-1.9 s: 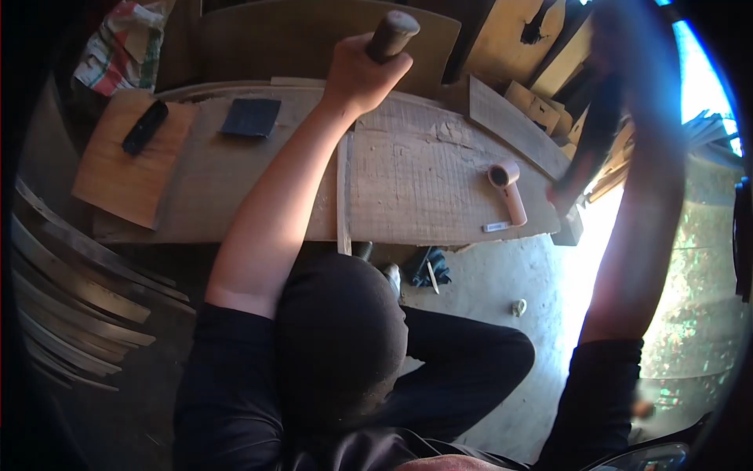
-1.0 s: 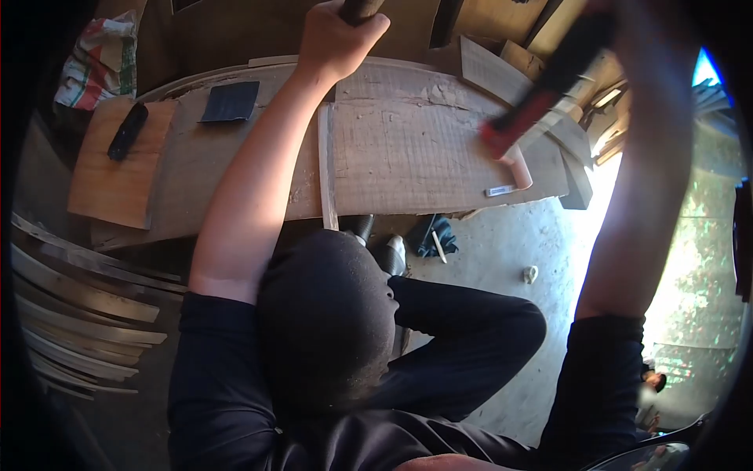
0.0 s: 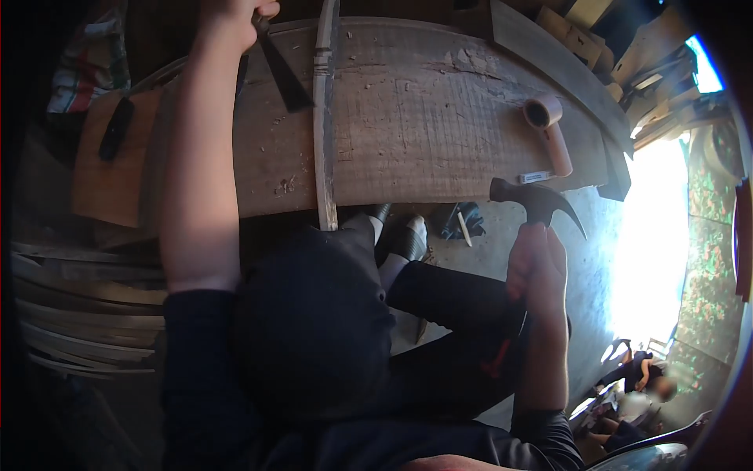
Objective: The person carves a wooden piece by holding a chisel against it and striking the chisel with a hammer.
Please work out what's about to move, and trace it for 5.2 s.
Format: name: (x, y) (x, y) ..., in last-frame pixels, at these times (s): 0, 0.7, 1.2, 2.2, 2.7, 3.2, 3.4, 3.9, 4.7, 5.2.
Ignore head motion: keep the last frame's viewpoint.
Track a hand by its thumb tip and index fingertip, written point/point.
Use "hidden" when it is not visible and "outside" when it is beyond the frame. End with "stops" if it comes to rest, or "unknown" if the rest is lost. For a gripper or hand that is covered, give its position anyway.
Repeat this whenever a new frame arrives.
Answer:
wooden-handled chisel: (261, 29) (291, 27) (287, 27) (317, 136) (330, 135) (335, 147) (329, 149) (321, 147) stops
claw hammer with red and black handle: (532, 253) (498, 244) (489, 244) (463, 311) (430, 287) (431, 299) (457, 352) (417, 297) (414, 281) (455, 355)
left hand: outside outside/(317, 17) outside/(279, 11) (355, 124)/(349, 131) (371, 141)/(357, 145) (370, 150)/(358, 156) (368, 153)/(355, 160) (358, 148)/(346, 156) (358, 145)/(346, 153) (357, 143)/(346, 150)
right hand: (542, 220)/(523, 239) (503, 218)/(487, 239) (493, 216)/(479, 237) (426, 303)/(431, 284) (408, 296)/(421, 281) (414, 330)/(429, 311) (411, 327)/(424, 311) (398, 313)/(407, 292) (397, 307)/(402, 291) (409, 339)/(419, 319)

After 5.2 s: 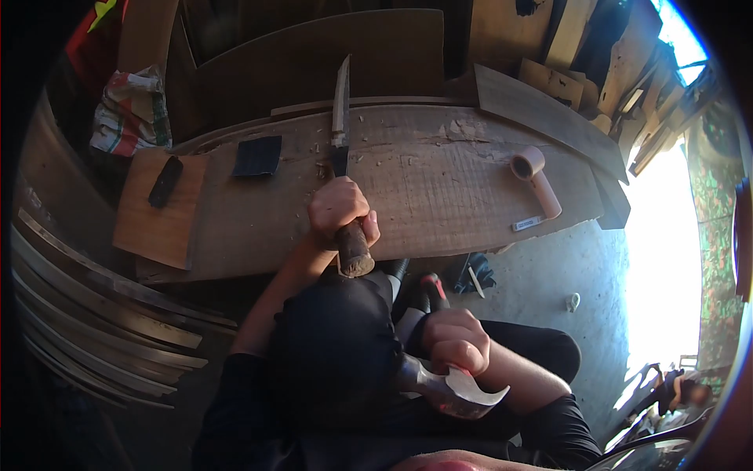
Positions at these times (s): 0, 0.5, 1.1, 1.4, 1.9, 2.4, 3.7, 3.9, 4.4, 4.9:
wooden-handled chisel: (347, 211) (343, 212) (349, 208) (348, 206) (279, 190) (303, 208) (338, 199) (341, 202) (344, 202) (317, 206)
claw hammer with red and black handle: (453, 365) (416, 322) (430, 337) (425, 338) (418, 325) (422, 316) (406, 305) (422, 346) (423, 351) (405, 334)
left hand: (371, 211)/(363, 215) (365, 206)/(358, 212) (375, 202)/(366, 207) (374, 200)/(366, 206) (265, 177)/(274, 191) (321, 204)/(316, 207) (367, 195)/(356, 200) (367, 197)/(356, 203) (368, 197)/(360, 202) (340, 200)/(335, 207)
right hand: (415, 355)/(421, 337) (398, 340)/(403, 318) (404, 340)/(413, 322) (400, 344)/(408, 325) (402, 329)/(399, 312) (399, 328)/(395, 316) (398, 325)/(407, 303) (395, 339)/(400, 315) (390, 335)/(402, 319) (386, 341)/(391, 321)

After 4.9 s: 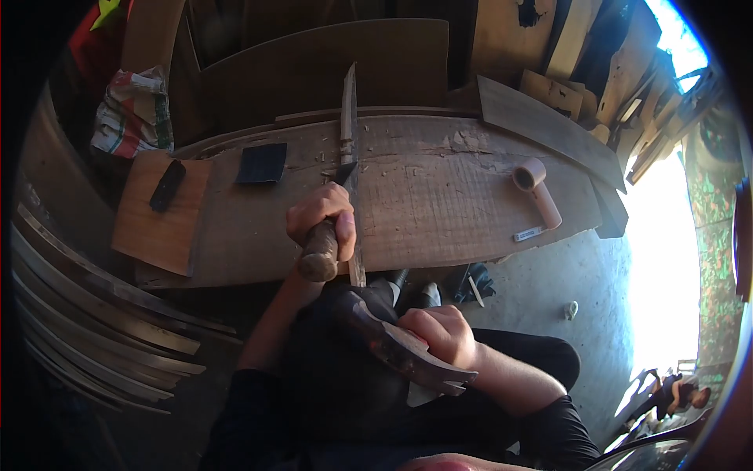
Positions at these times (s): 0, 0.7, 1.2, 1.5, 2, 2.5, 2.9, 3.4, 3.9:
wooden-handled chisel: (327, 215) (335, 214) (336, 207) (334, 211) (332, 207) (334, 204) (342, 210) (347, 214) (350, 209)
claw hammer with red and black handle: (414, 344) (398, 371) (393, 365) (413, 361) (372, 333) (369, 317) (386, 368) (410, 321) (413, 314)
left hand: (350, 210)/(345, 217) (357, 207)/(350, 213) (359, 200)/(352, 205) (356, 204)/(351, 209) (355, 197)/(347, 203) (359, 198)/(350, 204) (365, 202)/(356, 208) (370, 204)/(363, 211) (375, 205)/(366, 210)
right hand: (395, 350)/(401, 330) (377, 346)/(381, 324) (381, 331)/(391, 316) (385, 345)/(397, 325) (369, 331)/(389, 312) (375, 321)/(387, 307) (371, 329)/(393, 314) (403, 333)/(418, 311) (403, 324)/(417, 307)

